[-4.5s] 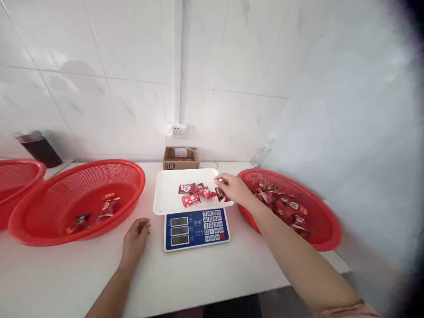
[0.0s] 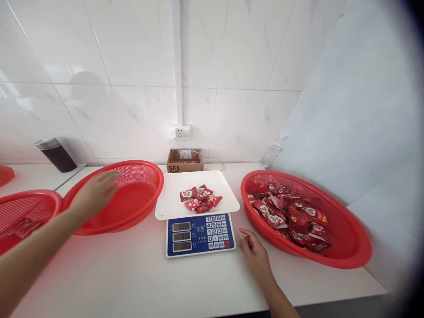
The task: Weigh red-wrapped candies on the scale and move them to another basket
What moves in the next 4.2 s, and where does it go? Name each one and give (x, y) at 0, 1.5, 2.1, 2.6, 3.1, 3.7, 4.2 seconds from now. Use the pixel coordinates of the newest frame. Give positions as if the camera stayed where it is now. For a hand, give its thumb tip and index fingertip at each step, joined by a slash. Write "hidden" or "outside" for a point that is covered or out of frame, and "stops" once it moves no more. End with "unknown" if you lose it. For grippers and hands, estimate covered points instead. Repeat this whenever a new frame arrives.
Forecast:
bunch of red-wrapped candies: (204, 201) (204, 201) (210, 194) (148, 174) (125, 200) stops
small red and white candy: hidden hidden hidden hidden hidden (290, 186) (208, 182)
left hand: (116, 181)/(122, 175) (160, 200)/(156, 186) (213, 201)/(211, 194) (160, 176)/(154, 167) unknown

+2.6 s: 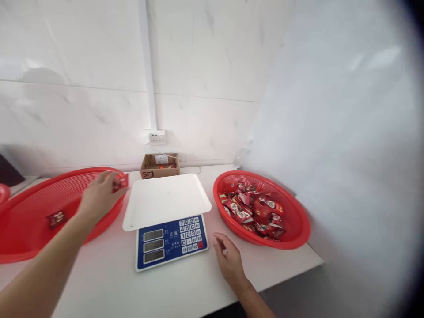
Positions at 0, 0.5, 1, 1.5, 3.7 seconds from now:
bunch of red-wrapped candies: (118, 183) (88, 214) stops
red rectangular candy with lettering: hidden hidden hidden (184, 202) (173, 208)
small red and white candy: hidden hidden (252, 186) (181, 188) (179, 196)

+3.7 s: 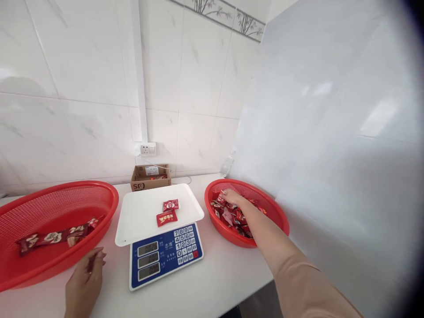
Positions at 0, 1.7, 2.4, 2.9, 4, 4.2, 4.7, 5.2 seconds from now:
small red and white candy: (171, 205) (171, 205) (171, 205) (171, 205) (171, 205) (171, 205) (171, 205) (185, 198)
pink candy packet: hidden (224, 216) (224, 216) (225, 212) (178, 217) (178, 217) (178, 217) (171, 214)

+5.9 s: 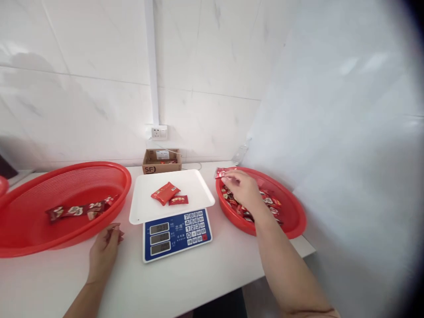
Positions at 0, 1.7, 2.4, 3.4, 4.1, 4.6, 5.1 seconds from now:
small orange-red candy: hidden hidden hidden (193, 180) (192, 188) (188, 188) (188, 188)
right hand: (225, 180)/(223, 179) (253, 194)/(246, 183) (232, 205)/(232, 204) (190, 181)/(189, 182) (192, 186)/(190, 175) (235, 196)/(231, 197) (246, 214)/(242, 210)

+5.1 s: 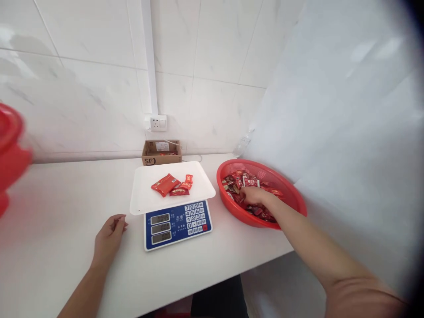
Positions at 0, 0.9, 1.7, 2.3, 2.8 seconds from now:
right hand: (246, 205)/(242, 201) (242, 180)/(236, 170) (248, 181)/(245, 182) (238, 188)/(238, 187) unknown

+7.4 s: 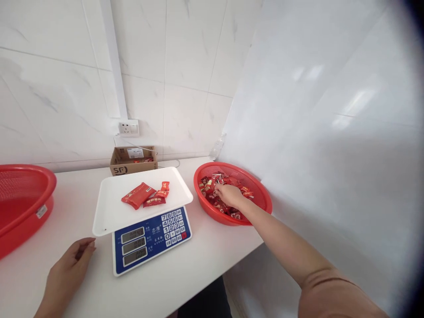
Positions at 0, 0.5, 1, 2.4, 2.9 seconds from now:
small orange-red candy: (246, 192) (245, 191) (236, 188) (181, 187) (181, 187)
right hand: (218, 191)/(216, 192) (246, 188)/(245, 190) (239, 187)/(236, 185) (239, 212)/(234, 204) (240, 184)/(240, 184)

